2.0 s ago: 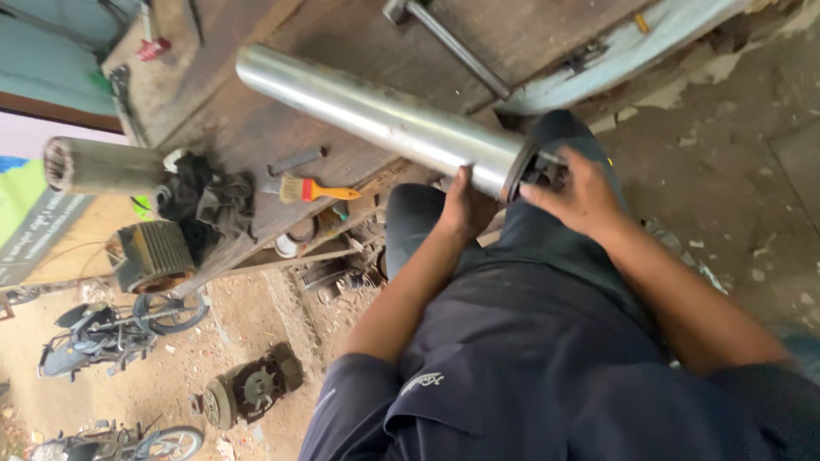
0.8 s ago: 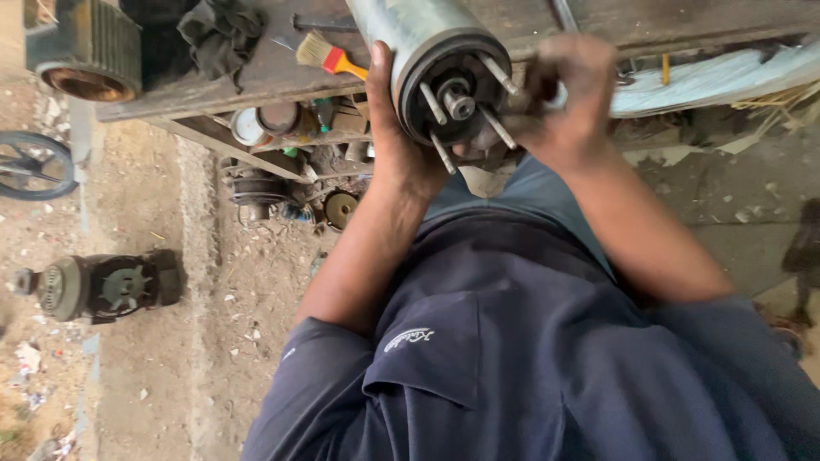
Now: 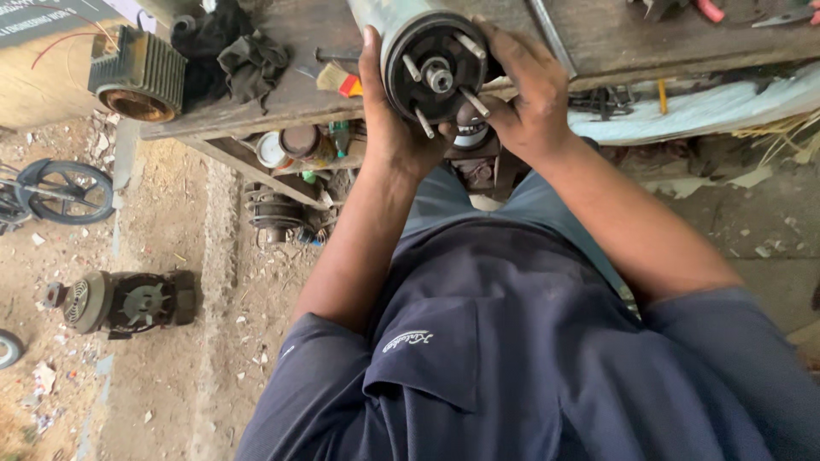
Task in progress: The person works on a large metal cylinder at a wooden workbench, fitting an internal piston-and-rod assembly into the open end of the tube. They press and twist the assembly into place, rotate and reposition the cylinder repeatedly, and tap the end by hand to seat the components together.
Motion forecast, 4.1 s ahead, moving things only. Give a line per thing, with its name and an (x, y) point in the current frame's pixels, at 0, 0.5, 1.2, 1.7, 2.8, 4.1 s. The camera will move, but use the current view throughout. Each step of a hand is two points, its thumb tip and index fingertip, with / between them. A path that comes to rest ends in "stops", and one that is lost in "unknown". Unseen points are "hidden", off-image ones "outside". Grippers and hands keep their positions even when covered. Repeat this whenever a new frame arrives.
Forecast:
long steel cylinder with studded end cap: (410, 32) (393, 7) (393, 1) (404, 24) (465, 107) (465, 83)
left hand: (364, 34)/(440, 36) (343, 15)/(429, 21) (368, 16)/(452, 14) (383, 52)/(469, 53) (501, 159)/(528, 171) (507, 136)/(515, 167)
right hand: (467, 93)/(486, 21) (441, 88)/outside (463, 84)/outside (479, 116)/(505, 40) (563, 228)/(584, 184) (548, 199)/(580, 170)

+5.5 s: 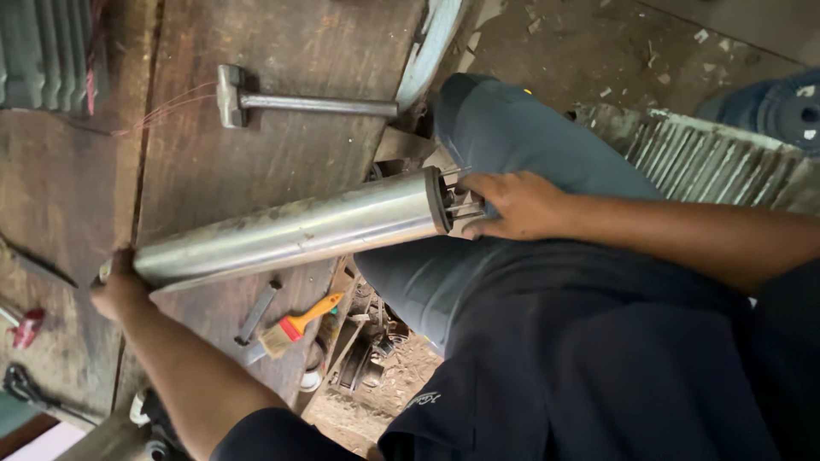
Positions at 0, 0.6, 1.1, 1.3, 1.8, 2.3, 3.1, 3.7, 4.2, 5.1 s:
left hand: (124, 247)/(112, 265) (105, 248)/(81, 284) (115, 275)/(128, 254) (98, 269)/(121, 249) (93, 276)/(113, 256) (94, 240)/(111, 265) (85, 244)/(100, 262) (97, 245)/(104, 242) (88, 255)/(112, 252) (84, 262)/(102, 264)
right hand: (469, 236)/(463, 185) (464, 238)/(458, 178) (466, 243)/(476, 179) (462, 238)/(484, 191) (468, 240)/(478, 205) (468, 238)/(469, 188) (460, 231)/(442, 148) (499, 187)/(458, 149) (484, 168)/(449, 166) (491, 189)/(444, 161)

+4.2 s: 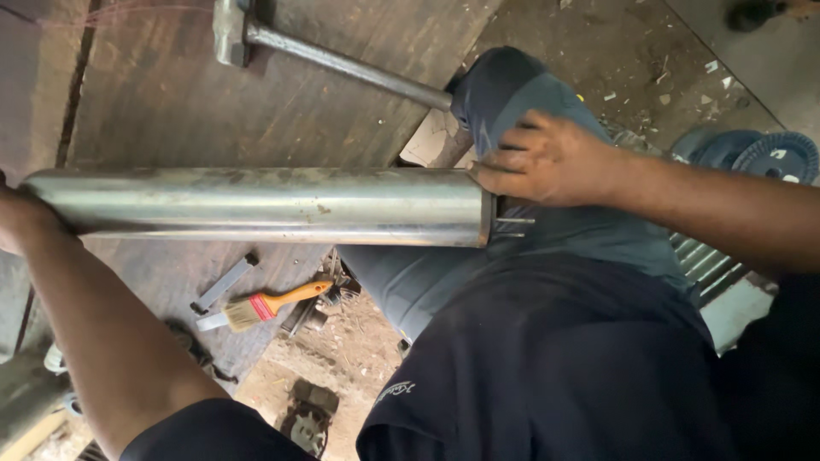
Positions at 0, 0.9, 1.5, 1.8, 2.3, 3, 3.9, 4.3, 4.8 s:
long steel cylinder with studded end cap: (263, 205) (269, 209) (273, 204) (274, 201) (269, 202) (272, 198) (287, 190) (328, 176) (341, 150)
left hand: outside/(21, 165) outside/(6, 180) (7, 161)/(48, 138) outside/(29, 158) (5, 150)/(65, 126) (11, 136)/(72, 108) (14, 101)/(52, 92) (37, 115)/(58, 141) (50, 90)/(32, 130)
right hand: (512, 186)/(477, 176) (514, 211)/(474, 170) (523, 193)/(479, 169) (523, 212)/(479, 170) (518, 207)/(486, 170) (524, 210)/(499, 173) (539, 206)/(506, 158) (554, 189)/(521, 138) (548, 150)/(526, 110)

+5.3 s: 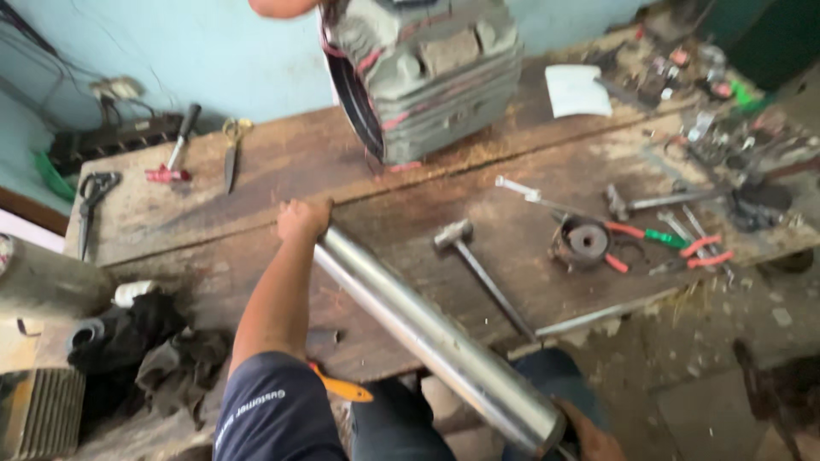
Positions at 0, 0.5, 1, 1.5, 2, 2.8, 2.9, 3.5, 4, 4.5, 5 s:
long steel cylinder with studded end cap: (429, 333) (428, 335) (428, 335) (424, 338) (395, 333) (398, 331) (399, 330) (386, 328) (392, 327) (404, 335) (424, 342)
left hand: (331, 200)/(296, 204) (320, 196)/(296, 207) (315, 200)/(284, 208) (304, 200)/(287, 214) (291, 206)/(278, 218) (295, 203)/(282, 214) (296, 203)/(283, 214) (292, 197)/(287, 209) (291, 196)/(290, 211) (385, 281)/(350, 254) (466, 357)/(451, 331)
right hand: (561, 435)/(561, 390) (571, 450)/(562, 399) (563, 446)/(560, 406) (567, 456)/(556, 410) outside/(561, 441) outside/(555, 435) outside/(555, 433) outside/(564, 448) outside/(562, 448) outside/(558, 434) outside

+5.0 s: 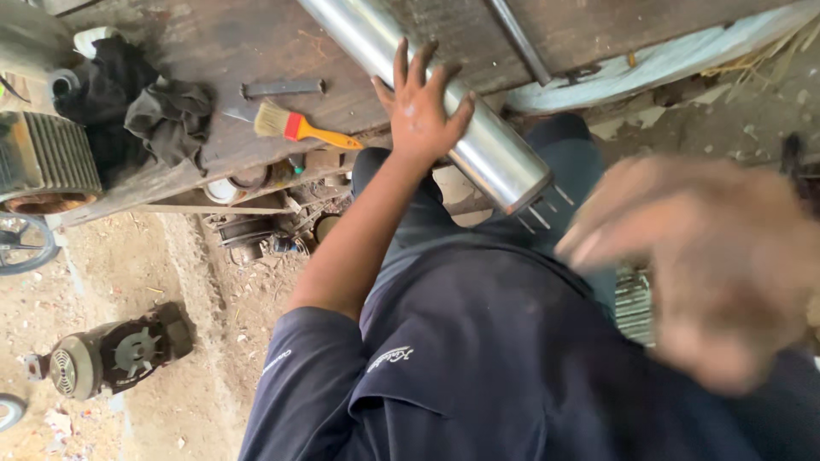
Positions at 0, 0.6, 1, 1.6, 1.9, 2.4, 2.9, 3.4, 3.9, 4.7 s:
long steel cylinder with studded end cap: (423, 83) (423, 93) (423, 71) (418, 52) (418, 48) (429, 56) (420, 66) (403, 94) (393, 114) (395, 119)
orange-handled paintbrush: (301, 127) (301, 127) (301, 127) (257, 109) (213, 92) (177, 131) stops
dark steel chisel: (282, 87) (282, 87) (282, 87) (252, 79) (218, 74) (182, 98) stops
left hand: (469, 100)/(455, 70) (474, 97)/(458, 68) (477, 84)/(460, 51) (333, 101)/(314, 78) (267, 114)/(250, 104) (254, 7)/outside outside (238, 52)/(229, 64) (198, 116)/(207, 122) (194, 140)/(205, 142)
right hand: (613, 299)/(625, 238) (505, 282)/(554, 206) (512, 225)/(562, 146) (522, 212)/(576, 136) (526, 214)/(580, 140) (540, 219)/(605, 152) (573, 228)/(570, 224) (601, 157)/(601, 149) (576, 124)/(602, 94) (566, 92)/(587, 83)

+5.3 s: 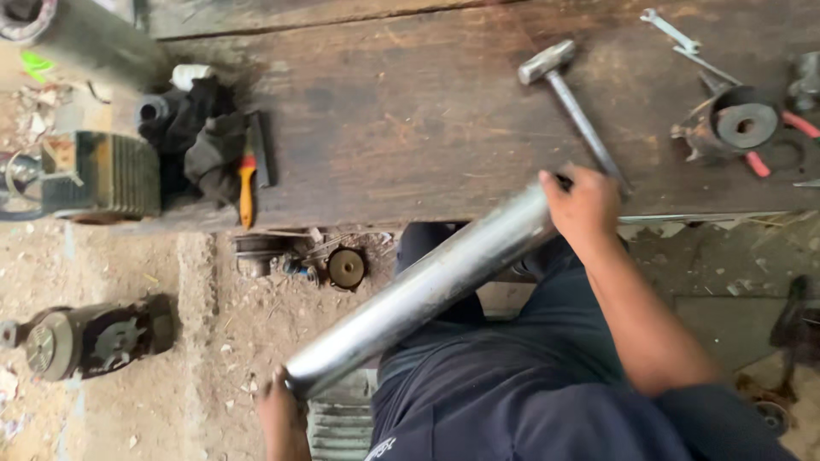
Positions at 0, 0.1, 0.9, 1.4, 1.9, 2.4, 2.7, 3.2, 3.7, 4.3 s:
long steel cylinder with studded end cap: (423, 284) (403, 299) (374, 181) (395, 123) (415, 153) (459, 158) (498, 171) (533, 209) (504, 157) (488, 140)
left hand: (278, 368)/(288, 375) (287, 404)/(300, 419) (363, 353)/(385, 342) (433, 289)/(449, 271) (406, 236)/(431, 235) (482, 225)/(508, 223) (527, 219)/(550, 219) (533, 218)/(563, 223) (528, 204)/(513, 209) outside
right hand: (540, 174)/(555, 174) (487, 159)/(502, 158) (399, 276)/(404, 223) (445, 262)/(447, 231) (451, 310)/(473, 234) (511, 291)/(535, 228) (569, 276)/(583, 218) (562, 300)/(570, 285) (589, 274)/(611, 256) (561, 287)/(608, 249)

